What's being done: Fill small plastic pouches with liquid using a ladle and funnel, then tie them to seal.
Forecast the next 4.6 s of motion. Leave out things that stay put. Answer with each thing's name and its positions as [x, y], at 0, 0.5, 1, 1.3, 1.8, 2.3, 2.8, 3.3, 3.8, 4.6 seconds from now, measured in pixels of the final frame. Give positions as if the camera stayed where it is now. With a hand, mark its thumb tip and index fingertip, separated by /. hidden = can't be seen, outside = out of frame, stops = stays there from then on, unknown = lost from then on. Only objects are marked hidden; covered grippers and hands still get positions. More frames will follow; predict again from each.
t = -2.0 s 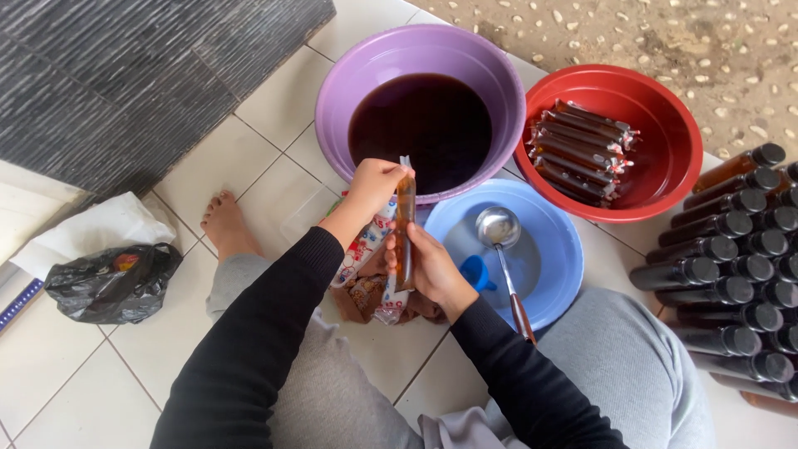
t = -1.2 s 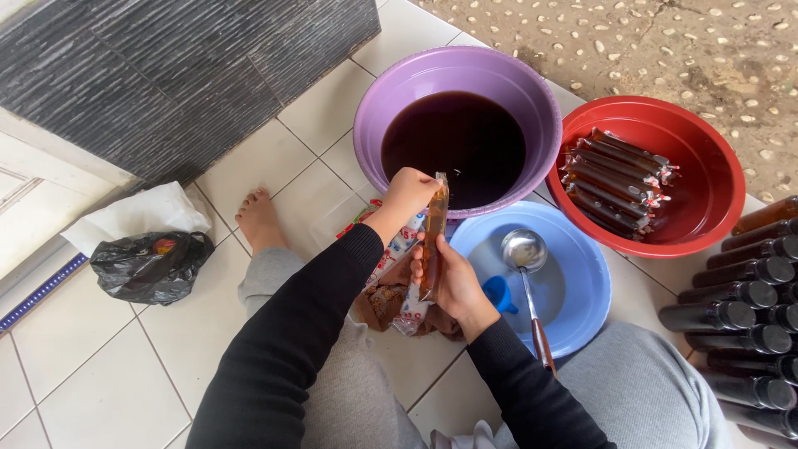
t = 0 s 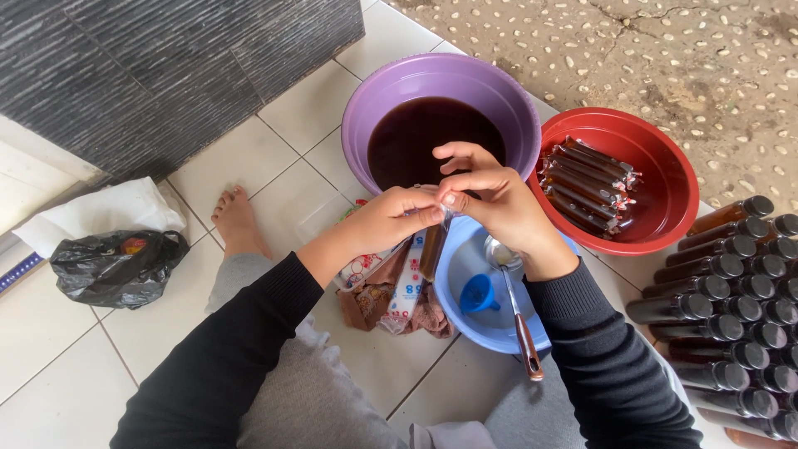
clear plastic pouch of brown liquid: [434, 242] [442, 279] [395, 203] [385, 197] [309, 195] [335, 211] [396, 237] [463, 263] [456, 284] [404, 328]
left hand: [441, 215]/[452, 216] [479, 230]/[483, 252] [385, 181]/[397, 186] [372, 173]/[381, 178] [311, 183]/[330, 208] [338, 208]/[354, 219] [392, 213]/[407, 226] [467, 237]/[475, 253] [462, 256]/[455, 272] [452, 268]/[437, 297]
right hand: [442, 198]/[439, 197] [532, 292]/[452, 271] [403, 206]/[398, 200] [378, 204]/[397, 198] [342, 243]/[343, 244] [351, 262]/[354, 256] [462, 276]/[450, 283] [469, 308]/[465, 268] [460, 322]/[453, 317] [453, 292]/[459, 299]

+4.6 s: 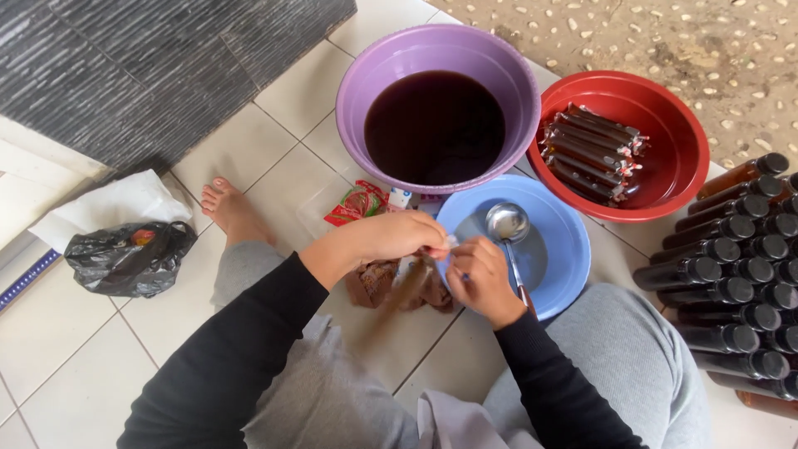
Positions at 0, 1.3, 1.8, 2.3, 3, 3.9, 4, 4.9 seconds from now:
clear plastic pouch of brown liquid: [399, 297] [487, 301] [509, 244] [440, 236] [395, 289] [395, 235] [394, 239] [420, 257]
left hand: [444, 237]/[430, 265] [457, 235]/[451, 242] [448, 240]/[449, 250] [437, 231]/[440, 249] [436, 243]/[426, 260] [398, 240]/[401, 256] [385, 243]/[387, 252] [414, 241]/[415, 241]
right hand: [448, 261]/[453, 267] [443, 259]/[451, 269] [428, 272]/[435, 283] [429, 266]/[425, 266] [474, 233]/[446, 237] [423, 256]/[413, 264] [419, 255]/[404, 260] [421, 253]/[417, 241]

